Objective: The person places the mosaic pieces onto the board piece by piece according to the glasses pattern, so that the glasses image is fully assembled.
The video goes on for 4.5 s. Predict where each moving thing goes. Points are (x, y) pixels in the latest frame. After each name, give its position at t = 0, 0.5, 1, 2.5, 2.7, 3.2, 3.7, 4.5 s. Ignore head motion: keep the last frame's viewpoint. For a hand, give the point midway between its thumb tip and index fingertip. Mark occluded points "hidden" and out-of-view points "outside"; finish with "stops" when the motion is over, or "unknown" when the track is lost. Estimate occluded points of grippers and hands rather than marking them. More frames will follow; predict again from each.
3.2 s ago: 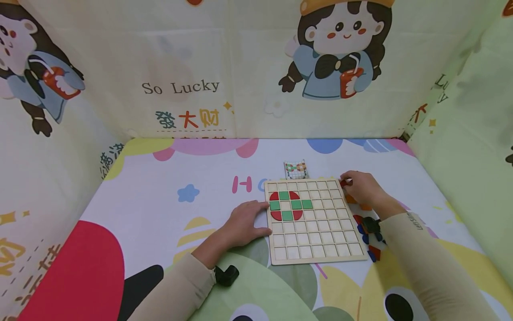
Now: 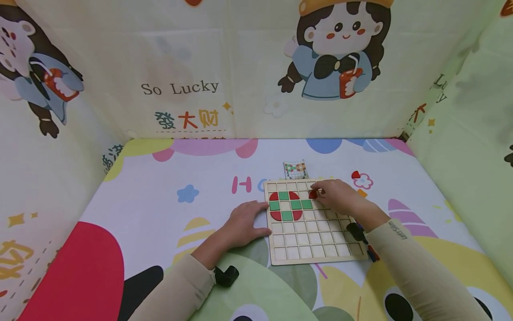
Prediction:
orange square mosaic piece: (362, 193) (362, 193) (362, 193) (362, 193) (360, 193) (360, 192) (356, 191) (329, 196)
right hand: (314, 194) (316, 197) (327, 192) (362, 196) (363, 196) (363, 196) (357, 193) (331, 199)

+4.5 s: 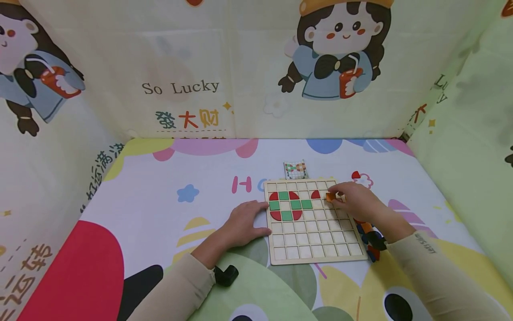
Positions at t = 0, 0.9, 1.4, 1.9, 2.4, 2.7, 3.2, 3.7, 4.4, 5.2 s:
orange square mosaic piece: (329, 196) (320, 203) stops
orange square mosaic piece: (350, 198) (350, 198) (350, 198) (350, 198) (350, 198) (350, 198) (350, 198) (350, 198) (350, 199) (331, 194)
right hand: (331, 199) (321, 207) (318, 206) (318, 205) (321, 202) (338, 200) (358, 204) (352, 203) (353, 203) (334, 196)

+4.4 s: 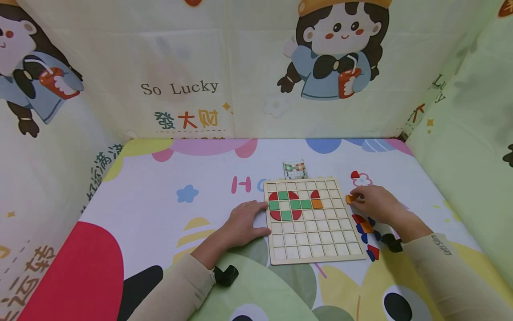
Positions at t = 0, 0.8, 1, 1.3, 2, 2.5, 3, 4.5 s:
orange square mosaic piece: (350, 199) (331, 194) (329, 194) (327, 194) stops
right hand: (352, 203) (333, 195) (330, 195) (329, 195) (325, 194) (323, 194) (330, 191) (367, 208)

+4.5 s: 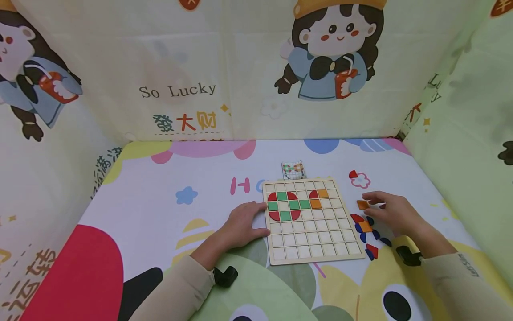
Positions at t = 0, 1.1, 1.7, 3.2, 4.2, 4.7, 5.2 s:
orange square mosaic piece: (363, 204) (361, 202) (360, 203) (338, 201) stops
right hand: (365, 207) (360, 203) (359, 206) (338, 200) (334, 202) (335, 200) (346, 188)

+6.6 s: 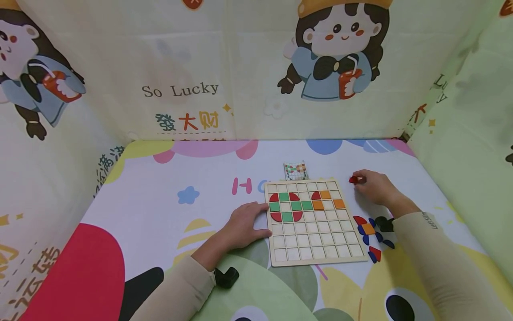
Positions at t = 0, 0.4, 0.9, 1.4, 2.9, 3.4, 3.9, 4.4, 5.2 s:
red quarter-circle mosaic piece: (354, 180) (353, 184) (352, 186) (353, 186) (337, 190) (333, 193) stops
right hand: (357, 182) (357, 184) (353, 186) (353, 188) (337, 192) (333, 194) (334, 194) (333, 194) (340, 191)

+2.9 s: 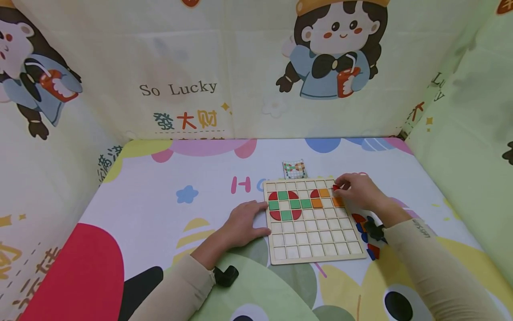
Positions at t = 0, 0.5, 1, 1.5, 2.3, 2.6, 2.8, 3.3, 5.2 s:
right hand: (336, 190) (332, 192) (333, 192) (332, 193) (339, 190) (348, 194) (354, 200) (370, 218) (360, 217)

